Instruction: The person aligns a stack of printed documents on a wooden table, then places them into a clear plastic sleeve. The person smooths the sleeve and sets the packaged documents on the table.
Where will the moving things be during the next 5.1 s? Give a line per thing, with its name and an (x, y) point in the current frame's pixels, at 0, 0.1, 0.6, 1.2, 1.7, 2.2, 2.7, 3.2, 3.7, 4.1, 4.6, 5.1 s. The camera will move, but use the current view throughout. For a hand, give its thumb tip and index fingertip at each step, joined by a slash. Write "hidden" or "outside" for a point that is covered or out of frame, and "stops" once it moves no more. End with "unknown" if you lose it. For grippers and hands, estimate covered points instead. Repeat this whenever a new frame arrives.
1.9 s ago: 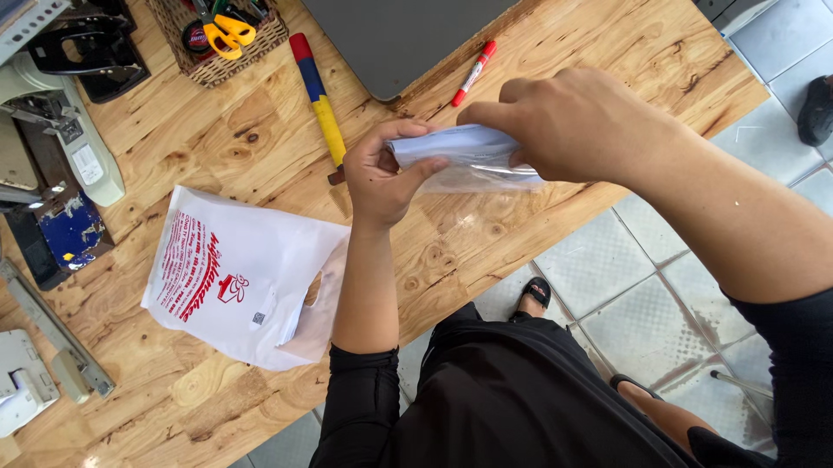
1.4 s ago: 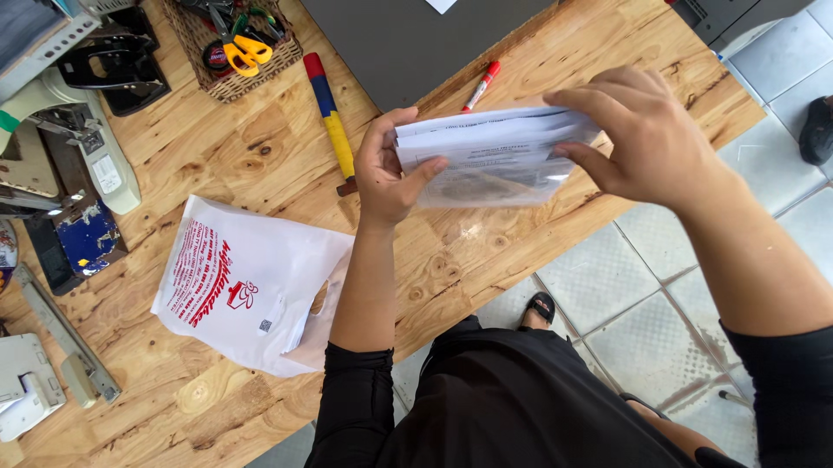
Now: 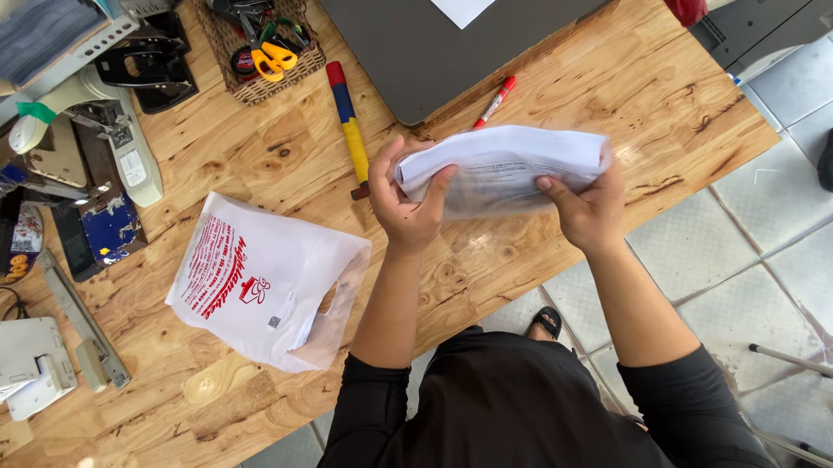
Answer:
stack of printed documents in clear plastic sleeve: (501, 169) (501, 168) (500, 173) (497, 165) (493, 179) (477, 181) (464, 186) (465, 194) (465, 189) (457, 195) (454, 199) (499, 184)
left hand: (450, 173)/(400, 143) (447, 175)/(390, 152) (447, 166)/(394, 150) (456, 193)/(430, 159) (454, 208)/(424, 174) (450, 209)/(427, 183) (450, 212)/(428, 187) (452, 214)/(430, 195) (453, 215)/(428, 193) (443, 225)/(414, 191) (445, 228)/(414, 194) (352, 222)/(397, 185)
right hand: (539, 179)/(561, 148) (541, 183)/(565, 151) (524, 187)/(553, 143) (530, 189)/(556, 139) (532, 193)/(595, 117) (512, 185)/(495, 127) (483, 217)/(453, 140) (485, 219)/(450, 148) (484, 210)/(446, 156) (500, 221)/(456, 143) (483, 205)/(464, 169) (535, 172)/(547, 122)

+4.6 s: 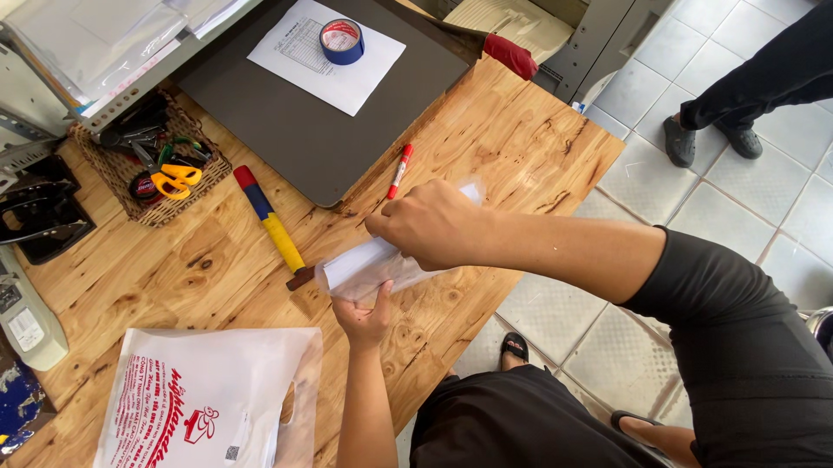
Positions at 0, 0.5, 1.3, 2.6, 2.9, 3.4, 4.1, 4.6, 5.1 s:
stack of printed documents in clear plastic sleeve: (388, 255) (418, 229) (463, 269) (456, 269) (460, 272) (473, 271) (454, 251) stops
left hand: (389, 284)/(352, 262) (299, 307)/(334, 259) (392, 273)/(365, 261) (395, 268)/(367, 252) (398, 252)/(372, 253) (413, 255)/(397, 252) (385, 276)/(368, 252) (395, 274)/(366, 242) (398, 274)/(369, 240)
right hand: (413, 252)/(386, 226) (445, 211)/(440, 170) (534, 248)/(551, 227) (534, 262)/(549, 248) (528, 260)/(525, 270) (520, 277)/(522, 268) (513, 261)/(533, 215) (504, 255)/(525, 216) (500, 255)/(522, 212)

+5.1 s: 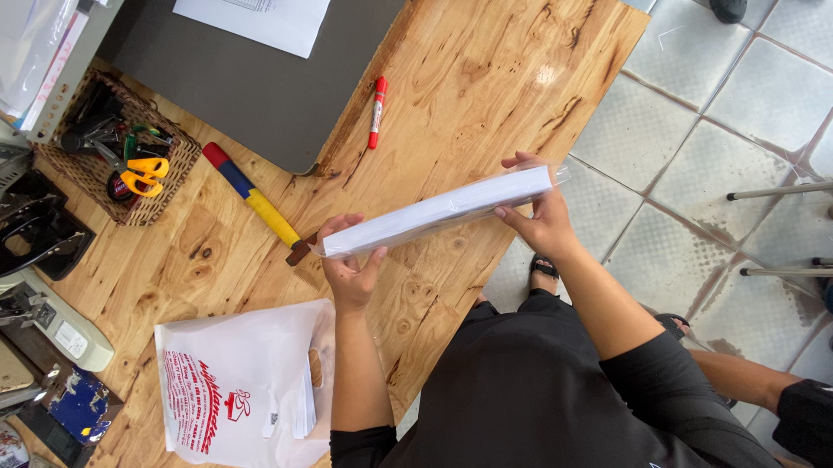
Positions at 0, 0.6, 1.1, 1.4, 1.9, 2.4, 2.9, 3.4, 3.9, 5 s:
stack of printed documents in clear plastic sleeve: (437, 212) (438, 209) (435, 214) (436, 213) (432, 204) (458, 234) (461, 231) (460, 236) (465, 233) (466, 198)
white paper sheet with printed table: (255, 18) (255, 18) (255, 18) (255, 18) (255, 18) (255, 18) (255, 18) (255, 18) (255, 18) outside
left hand: (385, 250)/(346, 219) (387, 248)/(367, 222) (389, 248)/(366, 224) (388, 247)/(363, 225) (384, 236)/(368, 211) (411, 240)/(398, 229) (384, 245)/(359, 229) (389, 251)/(369, 236) (392, 255)/(375, 241) (272, 4)/(237, 34)
right hand: (497, 213)/(518, 158) (499, 209)/(503, 188) (498, 212)/(501, 183) (498, 208)/(507, 174) (504, 203)/(508, 178) (508, 225)/(520, 216) (519, 203)/(539, 184) (527, 214)/(526, 220) (541, 206)/(545, 214) (525, 160)/(534, 168)

